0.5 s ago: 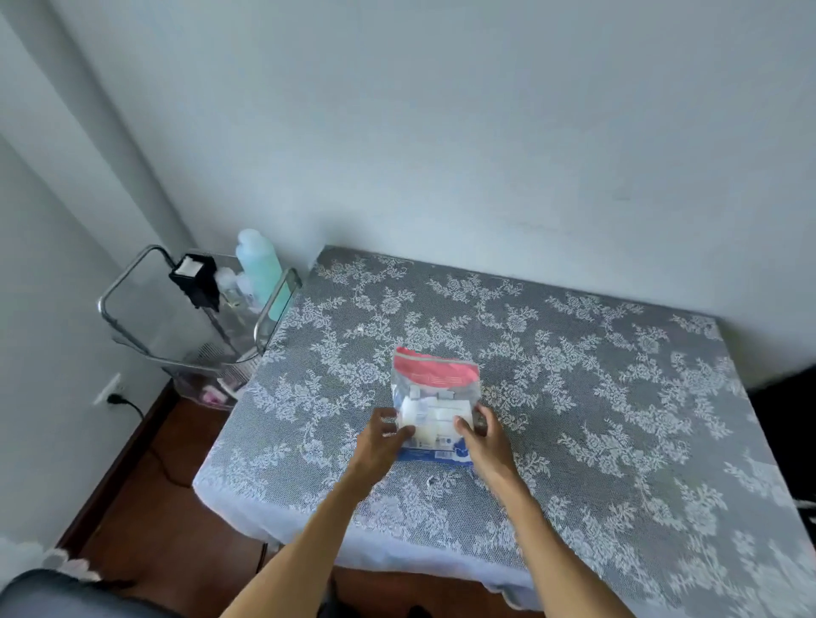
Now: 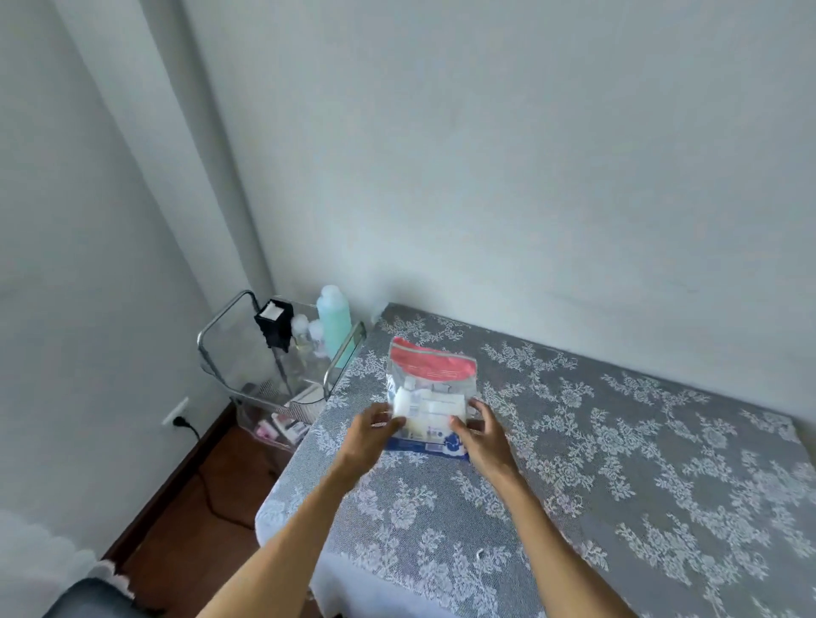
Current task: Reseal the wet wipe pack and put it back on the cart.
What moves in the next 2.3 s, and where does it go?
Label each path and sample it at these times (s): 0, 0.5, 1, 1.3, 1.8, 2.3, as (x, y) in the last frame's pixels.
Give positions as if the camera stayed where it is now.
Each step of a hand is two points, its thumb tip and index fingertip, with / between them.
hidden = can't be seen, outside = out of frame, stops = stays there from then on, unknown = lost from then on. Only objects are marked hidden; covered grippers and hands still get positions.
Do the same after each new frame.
clear zip bag of wet wipes with pink seal: (431, 398) (318, 344) (260, 328) (273, 342) (300, 370) (301, 376)
left hand: (400, 423)/(399, 420) (288, 361)/(291, 354) (243, 345)/(240, 321) (258, 353)/(258, 335) (284, 382)/(288, 365) (286, 387)/(290, 367)
right hand: (449, 419)/(466, 402) (327, 363)/(352, 346) (267, 345)/(281, 326) (280, 355)/(290, 339) (301, 385)/(308, 373) (303, 392)/(313, 379)

